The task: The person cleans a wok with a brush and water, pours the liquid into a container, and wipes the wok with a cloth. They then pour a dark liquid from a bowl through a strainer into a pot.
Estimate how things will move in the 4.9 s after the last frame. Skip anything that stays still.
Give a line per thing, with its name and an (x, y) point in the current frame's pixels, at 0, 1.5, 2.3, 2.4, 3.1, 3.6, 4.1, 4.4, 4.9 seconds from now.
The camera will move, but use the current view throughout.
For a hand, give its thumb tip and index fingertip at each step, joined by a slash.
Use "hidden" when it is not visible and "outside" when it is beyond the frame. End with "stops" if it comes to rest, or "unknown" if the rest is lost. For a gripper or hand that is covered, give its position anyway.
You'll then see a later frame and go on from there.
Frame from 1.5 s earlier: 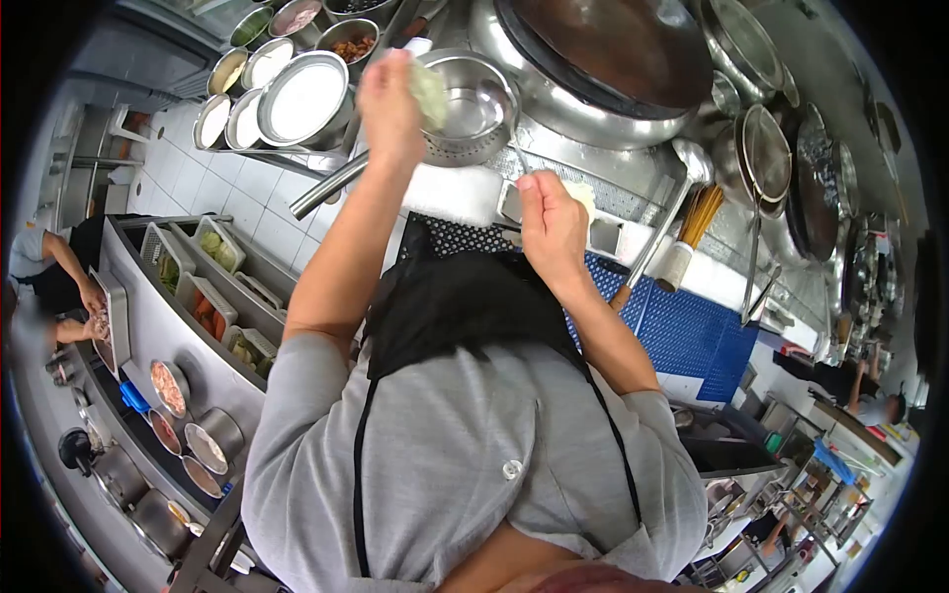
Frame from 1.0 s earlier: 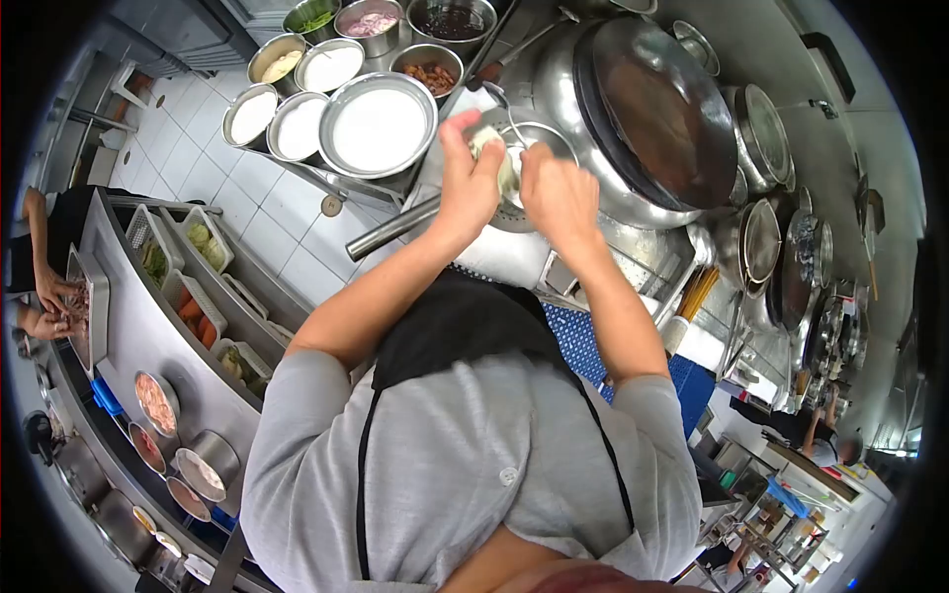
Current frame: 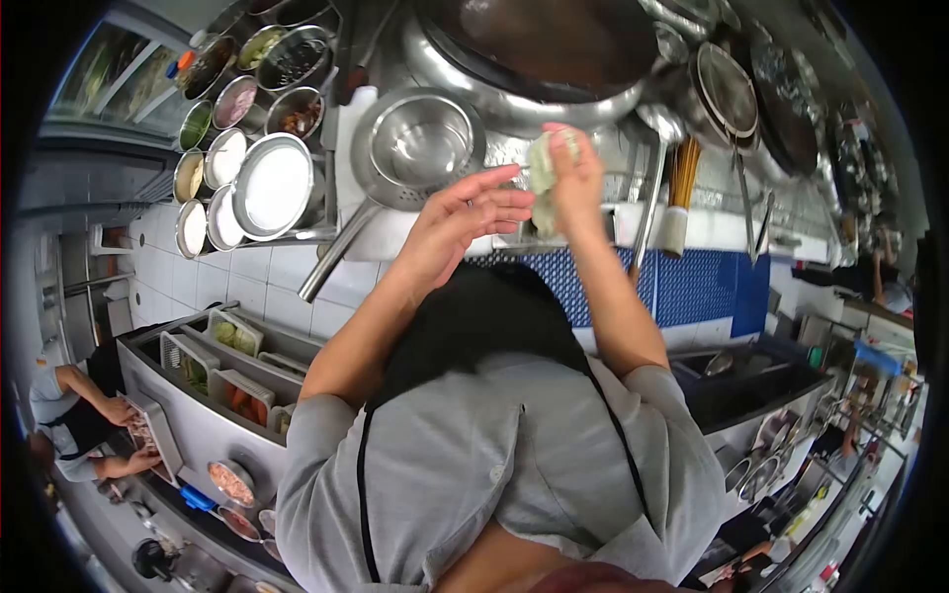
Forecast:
pale green cloth: (546, 166) hidden (702, 222) stops
wire-handled mesh strainer: (728, 89) (728, 89) (728, 89) (728, 89) (728, 89) (728, 89) (728, 89) (728, 89) outside
left hand: (490, 199)/(512, 173) (423, 189)/(434, 185) (514, 224)/(515, 220) (528, 230)/(528, 225) (586, 272)/(584, 265) (531, 265)/(532, 261) (479, 274)/(485, 269) (492, 259)/(498, 253) (476, 216)/(481, 207)
right hand: (555, 135)/(545, 130) (722, 197)/(723, 198) (777, 240)/(781, 240) (772, 275)/(767, 273) (677, 245)/(677, 242) (705, 266)/(705, 267) (741, 346)/(734, 344) (799, 259)/(791, 245) (739, 64)/(732, 61)

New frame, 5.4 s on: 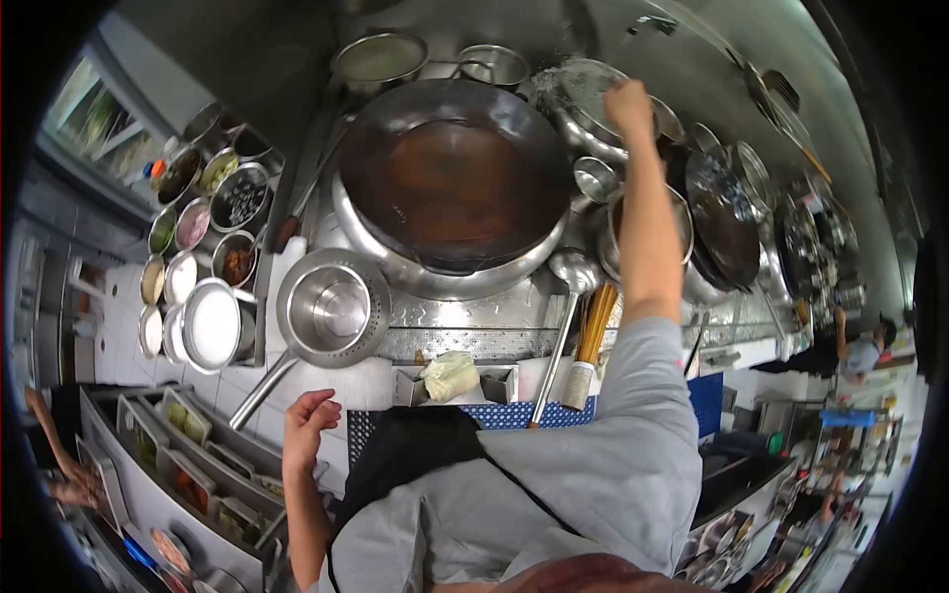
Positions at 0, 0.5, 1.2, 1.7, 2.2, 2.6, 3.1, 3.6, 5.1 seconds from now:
wire-handled mesh strainer: (571, 83) (572, 31) outside (488, 113) (431, 197) (463, 228) (467, 227) (466, 224) (346, 270)
steel pot of dark sauce: (255, 142) (255, 142) (255, 142) (255, 142) (255, 142) (255, 142) (253, 139) (266, 138) (194, 230)
left hand: (327, 403)/(331, 393) (309, 447)/(311, 440) (304, 339)/(303, 340) (259, 303)/(253, 299) (206, 156)/(208, 159) (240, 133)/(238, 134) (245, 140)/(244, 136) (253, 143)/(254, 142) (155, 204)/(143, 191)
right hand: (610, 92)/(613, 92) outside (580, 73)/(572, 66) (546, 287)/(536, 279) (466, 371)/(463, 373) (434, 401)/(435, 408) (414, 383)/(417, 387) (409, 385)/(408, 385) (454, 371)/(458, 368)

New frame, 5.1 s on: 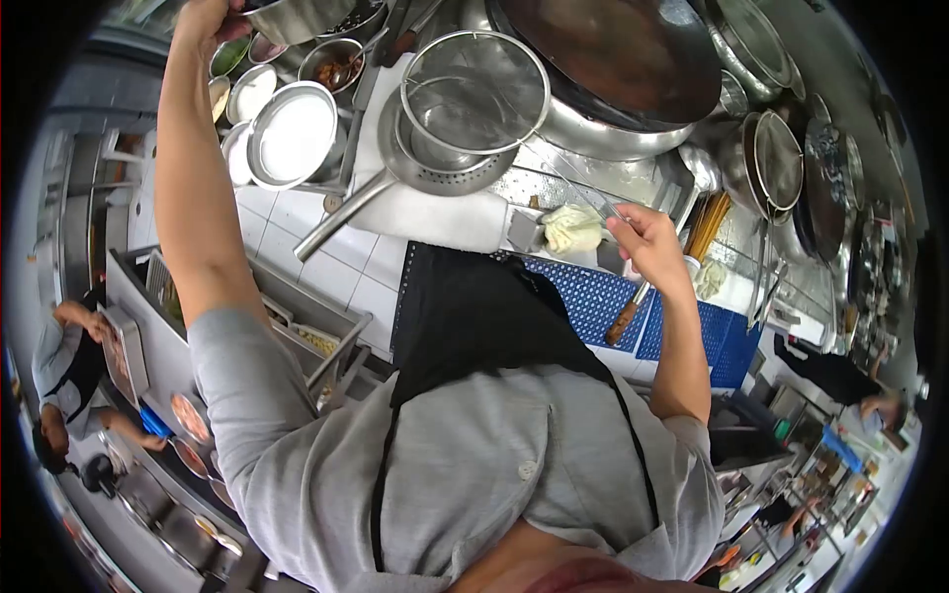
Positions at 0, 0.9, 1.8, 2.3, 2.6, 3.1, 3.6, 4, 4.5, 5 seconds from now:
wire-handled mesh strainer: (474, 92) (467, 123) (478, 119) (481, 118) (482, 116) (479, 118) (477, 126) stops
steel pot of dark sauce: (301, 13) (352, 150) (380, 157) (389, 146) (390, 142) (397, 151) (393, 148) (391, 147) (389, 157) (386, 157)
left hand: outside (289, 140)/(284, 155) (304, 156)/(304, 167) (306, 142)/(303, 153) (309, 136)/(308, 146) (310, 139)/(309, 151) (306, 132)/(306, 149) (302, 130)/(302, 150) (303, 135)/(304, 152) (298, 133)/(298, 147)
right hand: (610, 219)/(608, 218) (604, 216)/(608, 202) (624, 193)/(621, 184) stops

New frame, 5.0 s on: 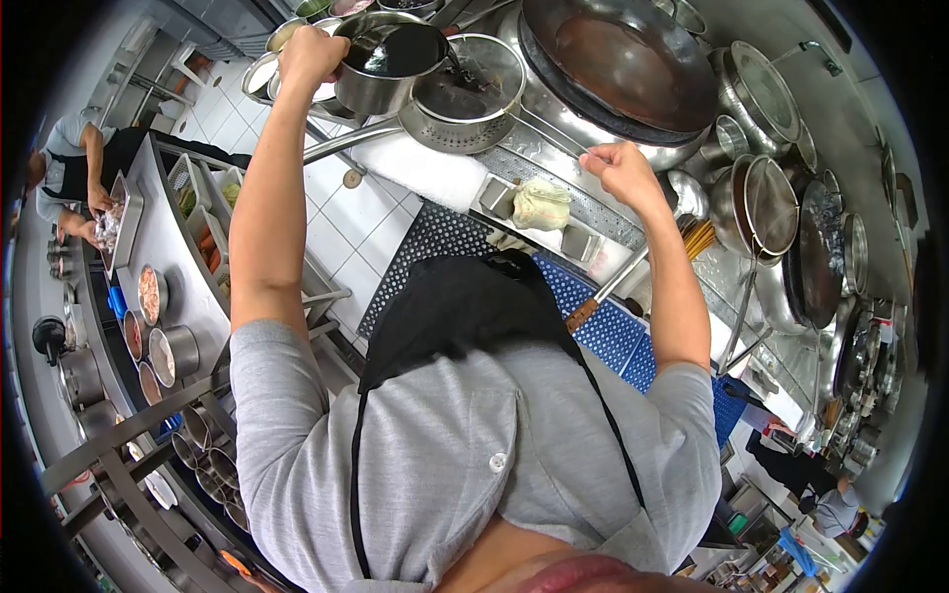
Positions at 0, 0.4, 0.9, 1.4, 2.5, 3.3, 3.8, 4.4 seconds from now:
left hand: (340, 45)/(335, 57) (337, 44)/(332, 55) (337, 42)/(331, 56) (339, 43)/(332, 60) (338, 44)/(331, 61) (339, 37)/(331, 38) (338, 35)/(332, 33) (340, 29)/(331, 28)

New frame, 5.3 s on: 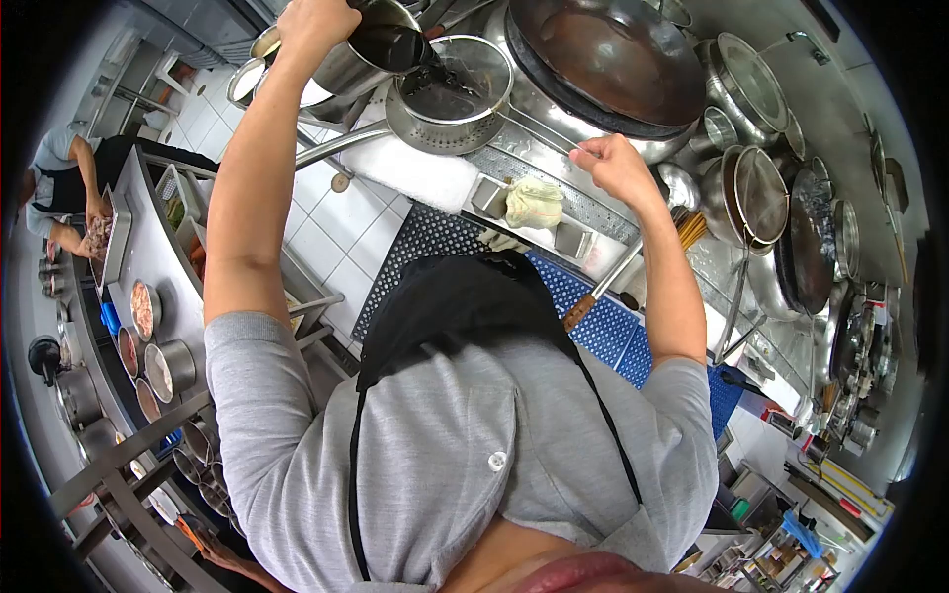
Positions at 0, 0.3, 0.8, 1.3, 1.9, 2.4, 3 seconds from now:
steel pot of dark sauce: (369, 46) (369, 38) (374, 24) (384, 17) (406, 14) stops
left hand: (334, 13)/(326, 4) (341, 6)/(337, 5) (355, 1)/outside outside outside outside outside
right hand: (574, 153)/(579, 158) (570, 154)/(576, 160) (556, 163)/(569, 160) (550, 171)/(563, 169) (545, 176)/(556, 174) (546, 172)/(557, 173) (550, 170)/(558, 172)

